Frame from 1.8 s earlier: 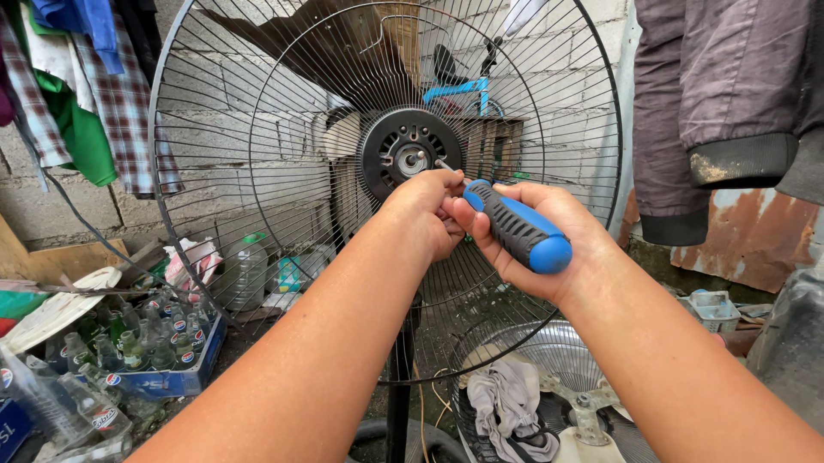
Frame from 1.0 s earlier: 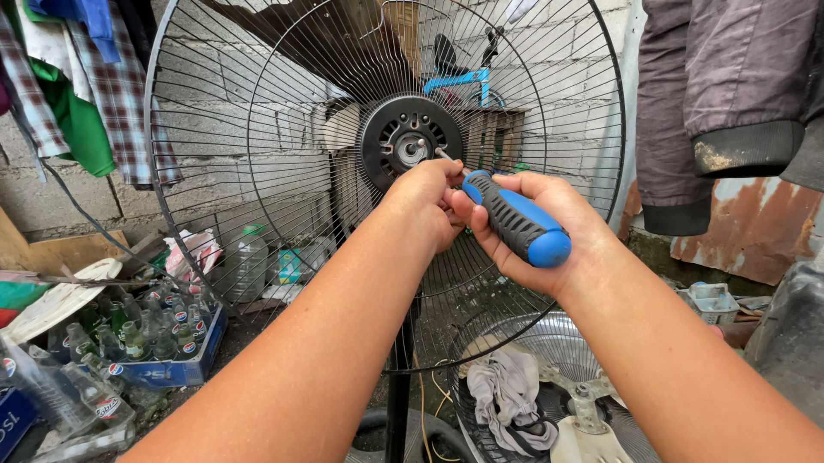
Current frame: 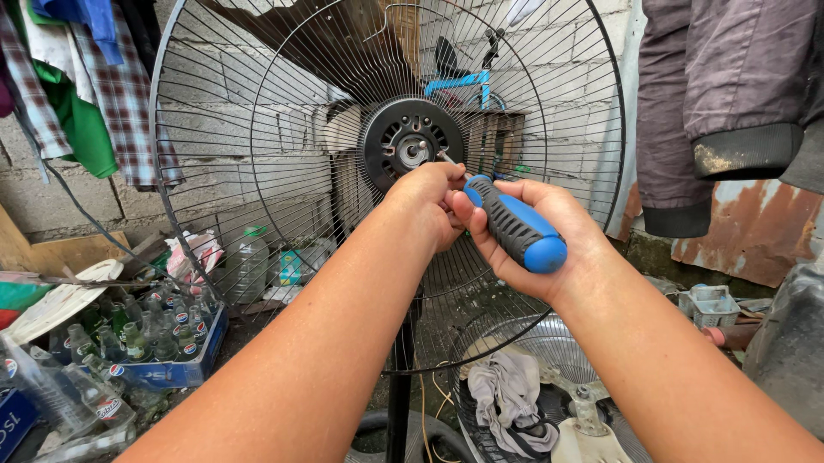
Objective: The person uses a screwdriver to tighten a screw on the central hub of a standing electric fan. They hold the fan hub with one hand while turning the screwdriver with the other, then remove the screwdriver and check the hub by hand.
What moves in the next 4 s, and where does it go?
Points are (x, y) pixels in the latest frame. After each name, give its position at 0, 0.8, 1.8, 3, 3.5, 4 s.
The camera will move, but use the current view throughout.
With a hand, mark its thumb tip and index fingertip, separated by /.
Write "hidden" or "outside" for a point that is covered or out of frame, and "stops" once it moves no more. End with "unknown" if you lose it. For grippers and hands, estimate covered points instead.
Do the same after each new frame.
left hand: (456, 166)/(466, 179) (431, 150)/(449, 157) (433, 154)/(453, 161) (466, 169)/(456, 191) (461, 167)/(445, 212) (465, 162)/(472, 207)
right hand: (500, 184)/(468, 190) (495, 186)/(466, 208) (499, 185)/(470, 191) (503, 163)/(466, 188) (507, 183)/(479, 199) (488, 194)/(474, 216)

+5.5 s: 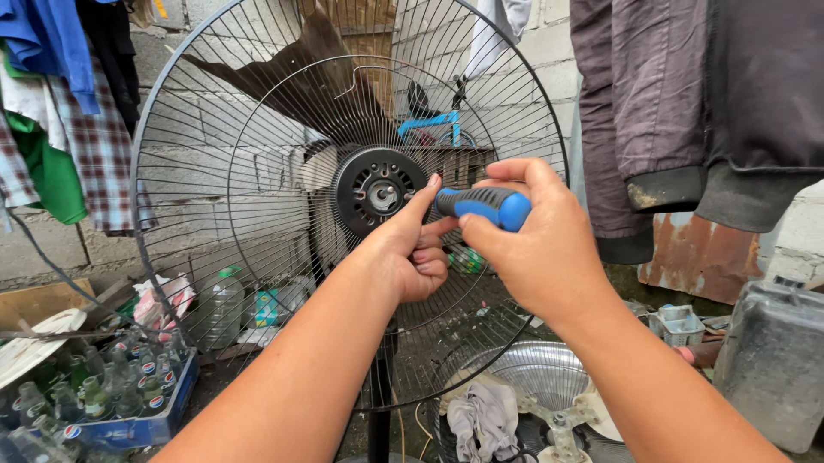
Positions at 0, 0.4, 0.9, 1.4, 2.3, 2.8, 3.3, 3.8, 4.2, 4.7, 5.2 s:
blue and black screwdriver: (474, 205) (480, 208) (457, 198) (451, 210) (454, 212) (451, 216) (457, 210) (457, 215) (455, 208) (453, 213) (464, 218)
left hand: (431, 176)/(455, 220) (435, 182)/(435, 226) (428, 177)/(428, 218) (419, 179)/(420, 226) (421, 195)/(413, 235) (418, 182)/(416, 226) (425, 187)/(410, 233) (428, 180)/(414, 231) (433, 182)/(414, 235) (427, 181)/(410, 237) (435, 179)/(420, 235)
right hand: (471, 220)/(497, 174) (464, 217)/(512, 200) (442, 218)/(469, 167) (443, 233)/(451, 186) (430, 216)/(486, 202) (436, 241)/(459, 190) (443, 230)/(474, 184) (440, 239)/(461, 192) (623, 144)/(607, 154) (628, 115)/(614, 131) (588, 135)/(581, 154)

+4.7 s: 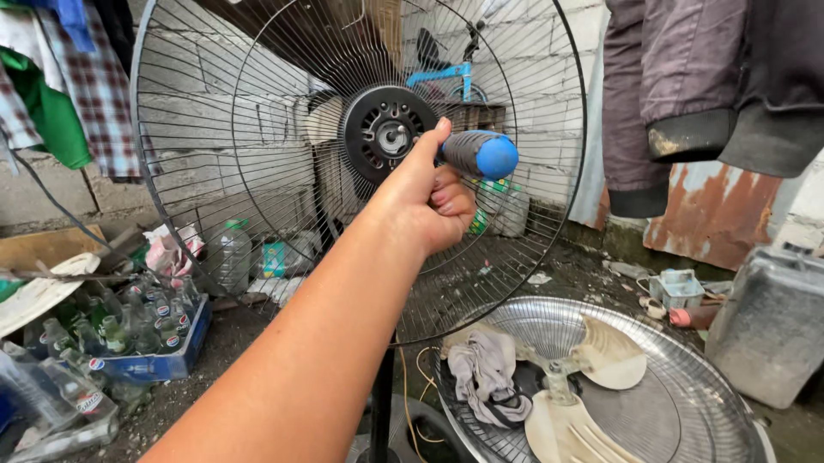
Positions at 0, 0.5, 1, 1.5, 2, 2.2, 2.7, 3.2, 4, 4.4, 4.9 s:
blue and black screwdriver: (467, 152) (478, 157) (491, 161) (481, 142) (477, 153) (471, 158) (481, 167) (480, 163) (491, 150) (476, 143) (469, 139)
left hand: (441, 117)/(421, 176) (449, 115)/(432, 174) (452, 121)/(441, 177) (443, 120)/(464, 165) (443, 136)/(466, 161) (437, 125)/(465, 168) (443, 141)/(437, 189) (447, 124)/(466, 176) (456, 138)/(466, 173) (432, 116)/(438, 168) (416, 130)/(419, 176)
right hand: (667, 40)/(648, 62) (621, 61)/(609, 87) (472, 157)/(497, 174) (475, 167)/(491, 119) (475, 180)/(472, 131) (474, 184)/(468, 137) (471, 150)/(499, 177) (491, 197)/(480, 139) (481, 172)/(514, 134) (460, 178)/(485, 112) (464, 158)/(482, 108)

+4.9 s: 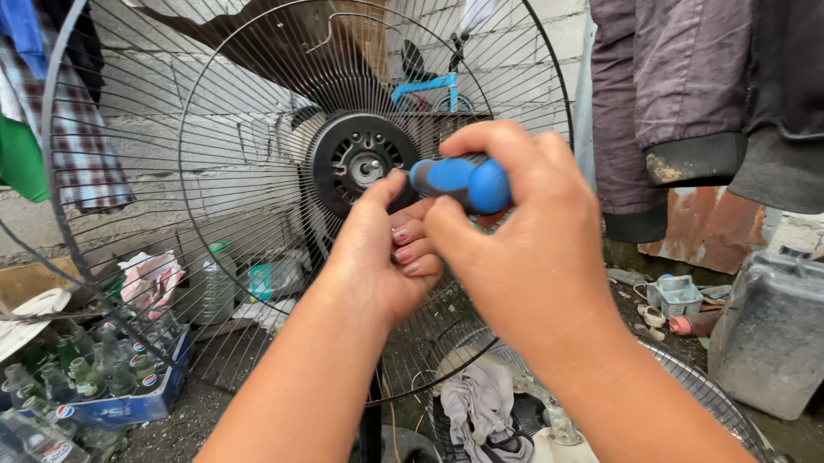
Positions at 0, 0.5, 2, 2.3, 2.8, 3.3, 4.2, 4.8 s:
blue and black screwdriver: (448, 180) (463, 183) (470, 163) (460, 177) (449, 167) (436, 175) (465, 169) (468, 181)
left hand: (393, 161)/(398, 213) (409, 156)/(427, 200) (412, 157)/(431, 194) (405, 149)/(421, 191) (397, 150)/(392, 199) (387, 148)/(398, 190) (411, 154)/(413, 188) (416, 149)/(416, 185)
right hand: (443, 201)/(461, 146) (442, 194)/(488, 161) (458, 183)/(501, 146) (466, 210)/(465, 146) (428, 190)/(465, 151) (400, 212)/(472, 155) (426, 185)/(483, 151) (439, 189)/(494, 168)

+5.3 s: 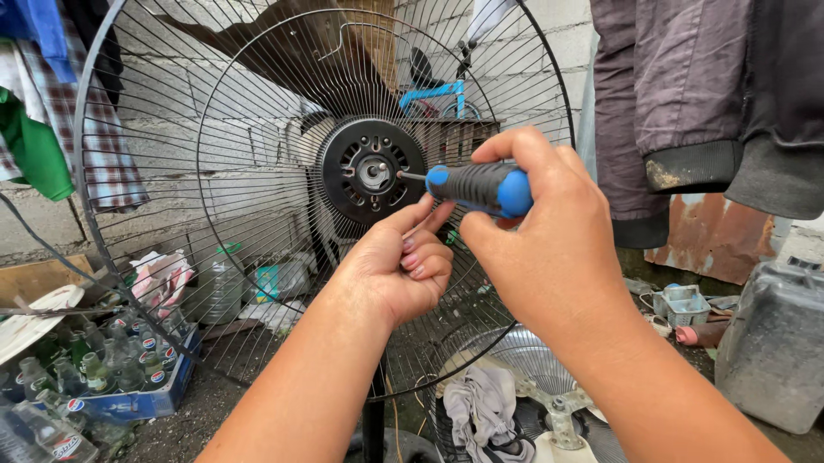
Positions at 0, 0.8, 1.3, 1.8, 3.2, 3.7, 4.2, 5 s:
blue and black screwdriver: (469, 185) (472, 190) (470, 185) (479, 199) (493, 205) (485, 191) (469, 198) (465, 197)
left hand: (425, 185)/(451, 197) (417, 168)/(424, 208) (417, 164)/(448, 197) (426, 185)/(437, 205) (446, 177)/(433, 216) (423, 184)/(459, 203) (418, 175)/(417, 211) (412, 171)/(422, 213)
right hand: (477, 214)/(490, 157) (460, 187)/(530, 158) (497, 216)/(478, 158) (469, 202)/(521, 169) (495, 185)/(547, 163) (488, 213)/(507, 171) (443, 204)/(500, 186) (446, 203)/(494, 176)

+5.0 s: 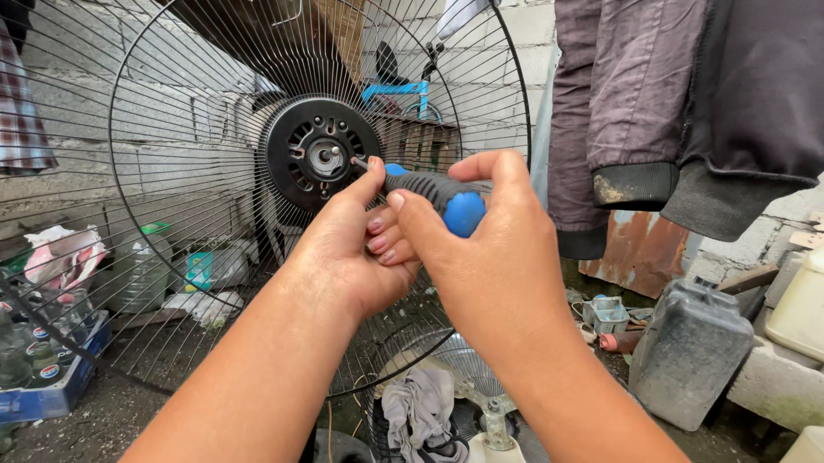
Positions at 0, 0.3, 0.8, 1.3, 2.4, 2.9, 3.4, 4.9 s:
blue and black screwdriver: (425, 192) (430, 170) (436, 150) (440, 158) (450, 165) (444, 182) (444, 181) (427, 227)
left hand: (371, 160)/(377, 205) (375, 152)/(409, 189) (378, 141)/(411, 168) (382, 141)/(387, 179) (389, 154)/(418, 186) (388, 158)/(409, 191) (392, 150)/(387, 197) (395, 184)/(412, 208)
right hand: (404, 195)/(456, 173) (428, 199)/(442, 145) (425, 170)/(466, 126) (413, 158)/(465, 141) (458, 191)/(486, 140) (436, 198)/(475, 147) (427, 168)/(477, 110) (421, 210)/(435, 235)

